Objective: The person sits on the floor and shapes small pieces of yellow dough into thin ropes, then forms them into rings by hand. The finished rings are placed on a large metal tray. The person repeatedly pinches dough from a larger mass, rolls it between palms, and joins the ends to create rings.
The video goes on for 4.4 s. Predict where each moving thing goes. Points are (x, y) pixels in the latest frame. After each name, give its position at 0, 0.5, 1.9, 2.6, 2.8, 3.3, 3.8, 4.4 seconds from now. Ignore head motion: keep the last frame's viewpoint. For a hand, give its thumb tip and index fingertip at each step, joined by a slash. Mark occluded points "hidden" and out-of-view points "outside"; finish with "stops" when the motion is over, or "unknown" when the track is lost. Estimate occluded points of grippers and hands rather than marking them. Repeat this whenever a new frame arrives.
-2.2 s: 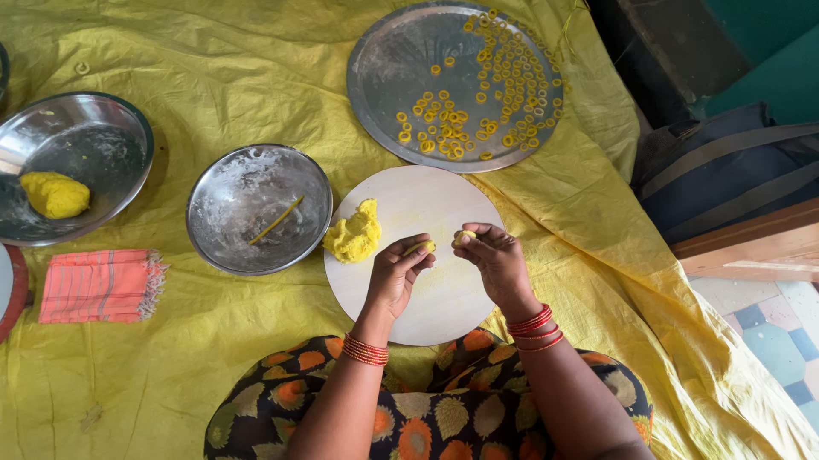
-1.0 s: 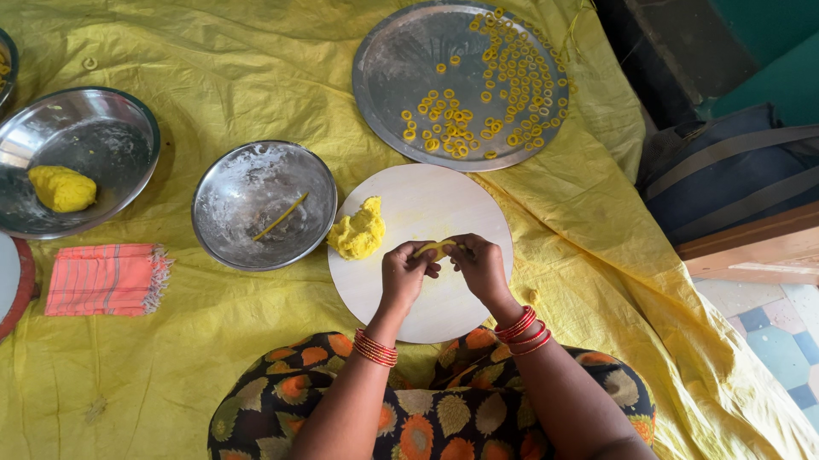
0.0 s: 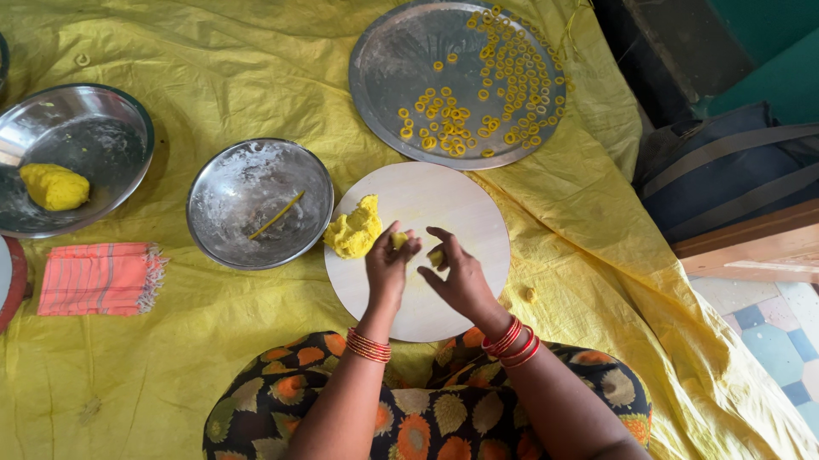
small piece of yellow dough: (436, 257) (435, 252) (450, 251) (445, 252) (437, 253) (428, 250) (452, 250) hidden
left hand: (410, 240)/(401, 224) (423, 245)/(432, 236) (431, 254)/(434, 244) (409, 237)/(418, 224) (417, 237)/(430, 230) (436, 256)/(425, 229) (415, 256)/(423, 249) (426, 248)/(412, 241)
right hand: (421, 270)/(432, 228) (427, 266)/(434, 233) (445, 267)/(446, 211) (432, 264)/(431, 239) (431, 264)/(434, 241) (433, 261)/(434, 242) (450, 250)/(442, 241) (444, 251)/(444, 243)

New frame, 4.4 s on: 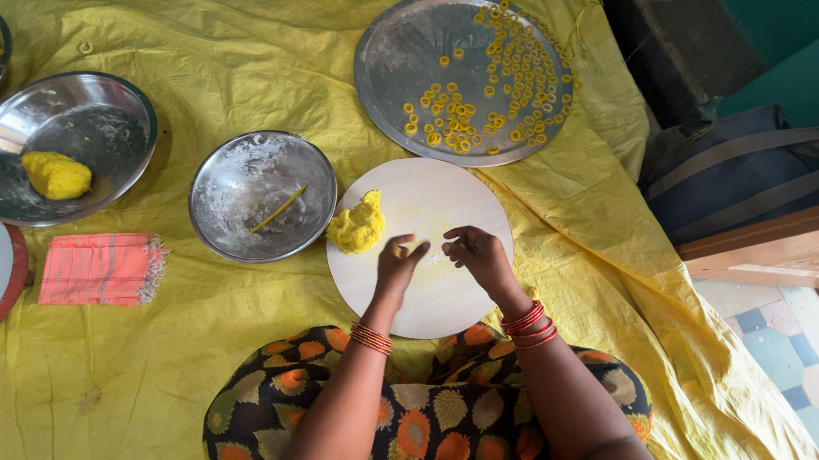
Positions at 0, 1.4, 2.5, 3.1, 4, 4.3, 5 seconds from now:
small piece of yellow dough: hidden (451, 238) (435, 247) (432, 252) hidden hidden hidden
left hand: (428, 243)/(414, 236) (414, 229)/(383, 188) (429, 243)/(435, 241) (437, 264)/(438, 247) (399, 237)/(395, 230) (359, 228)/(356, 221) (370, 231)/(352, 207)
right hand: (447, 246)/(447, 238) (461, 234)/(451, 228) (442, 255)/(442, 239) (443, 248)/(447, 241) stops

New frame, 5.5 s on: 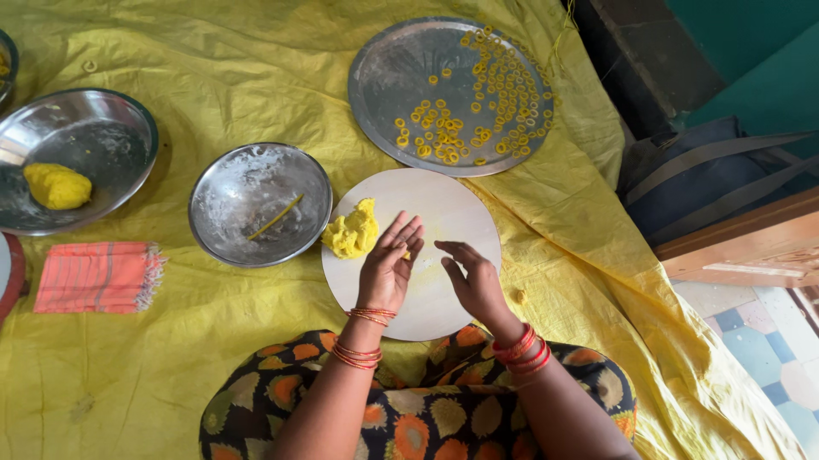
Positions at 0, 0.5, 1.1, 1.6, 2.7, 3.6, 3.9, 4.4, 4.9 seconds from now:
small piece of yellow dough: (407, 254) (424, 266) (421, 269) (418, 271) (398, 269) (416, 259) (378, 278) (398, 266) (393, 269)
left hand: (400, 243)/(404, 215) (390, 236)/(411, 210) (411, 272)/(440, 242) (381, 256)/(417, 227) (355, 251)/(387, 222) (363, 252)/(419, 227) (325, 247)/(374, 215) (350, 251)/(393, 220) (344, 250)/(388, 219)
right hand: (444, 259)/(437, 244) (419, 282)/(437, 231) (452, 256)/(463, 212) (416, 289)/(433, 229) (397, 322)/(409, 258) (406, 288)/(426, 234) (419, 324)/(401, 266) (394, 325)/(413, 253) (429, 312)/(431, 247)

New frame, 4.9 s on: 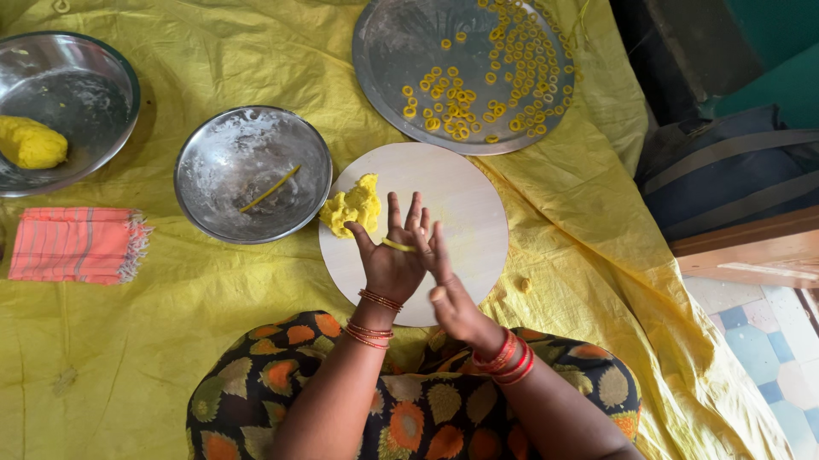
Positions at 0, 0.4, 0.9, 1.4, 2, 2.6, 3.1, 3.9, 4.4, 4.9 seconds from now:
small piece of yellow dough: (399, 245) (375, 255) (374, 262) (403, 256) (405, 224) (414, 243) (412, 257) (402, 257) (396, 257) (416, 255)
left hand: (346, 222)/(394, 191) (323, 223)/(373, 181) (322, 223)/(370, 183) (366, 226)/(414, 194) (347, 216)/(404, 186) (352, 218)/(415, 185) (355, 220)/(410, 188) (339, 220)/(381, 186) (339, 218)/(388, 182) (356, 218)/(419, 188)
right hand: (440, 295)/(442, 224) (390, 340)/(396, 261) (423, 310)/(413, 244) (397, 291)/(420, 221) (401, 306)/(404, 242) (428, 255)/(431, 246) (401, 289)/(423, 221) (391, 336)/(393, 260) (434, 309)/(406, 251) (457, 277)/(430, 230)

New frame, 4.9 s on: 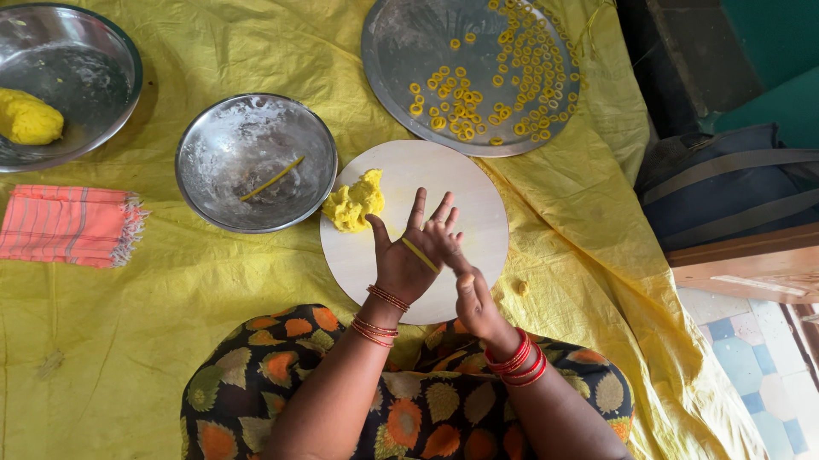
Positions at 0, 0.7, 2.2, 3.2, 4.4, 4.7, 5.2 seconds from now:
small piece of yellow dough: (420, 254) (420, 242) hidden (409, 246) (415, 241) (398, 243) (393, 247)
left hand: (362, 215)/(426, 187) (362, 216)/(421, 189) (364, 220)/(417, 200) (354, 221)/(411, 192) (341, 216)/(400, 179) stops
right hand: (465, 278)/(437, 230) (407, 290)/(438, 223) (397, 325)/(406, 251) (400, 289)/(426, 222) (430, 267)/(442, 222) (392, 309)/(410, 248) (391, 309)/(409, 242)

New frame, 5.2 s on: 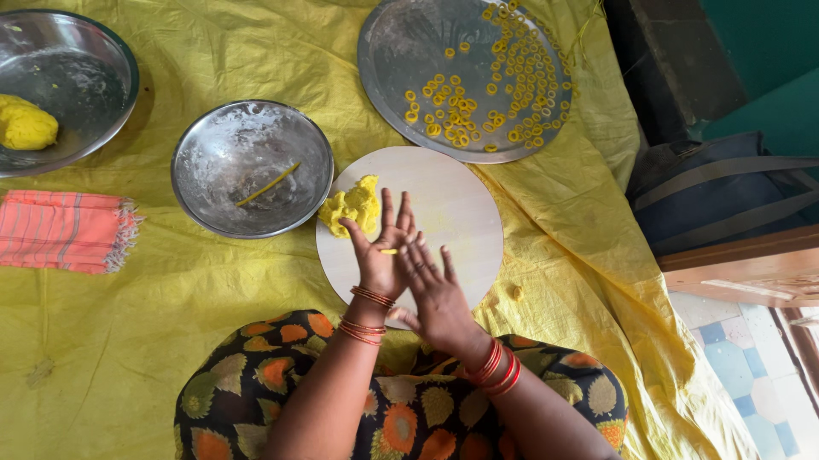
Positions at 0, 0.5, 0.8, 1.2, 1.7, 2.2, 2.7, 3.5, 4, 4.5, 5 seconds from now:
small piece of yellow dough: (390, 252) (425, 254) (424, 254) (423, 254) (421, 253) (415, 249) (448, 249) (437, 249) (435, 245) (436, 247) (447, 242)
left hand: (339, 221)/(391, 188) (369, 226)/(432, 210) (359, 226)/(417, 205) (368, 228)/(432, 213) (361, 223)/(432, 207) (365, 214)/(419, 193) (444, 252)/(447, 254) (431, 236)/(444, 237) (432, 235)/(441, 234) (435, 239)/(441, 237) (446, 245)/(444, 239)
right hand: (387, 313)/(406, 247) (444, 269)/(443, 222) (392, 313)/(401, 253) (401, 292)/(421, 229) (419, 274)/(432, 220) (440, 260)/(438, 248) (456, 252)/(451, 242) (468, 250)/(475, 244) (462, 234)/(454, 229) (464, 235)/(461, 232) (452, 240)/(450, 237)

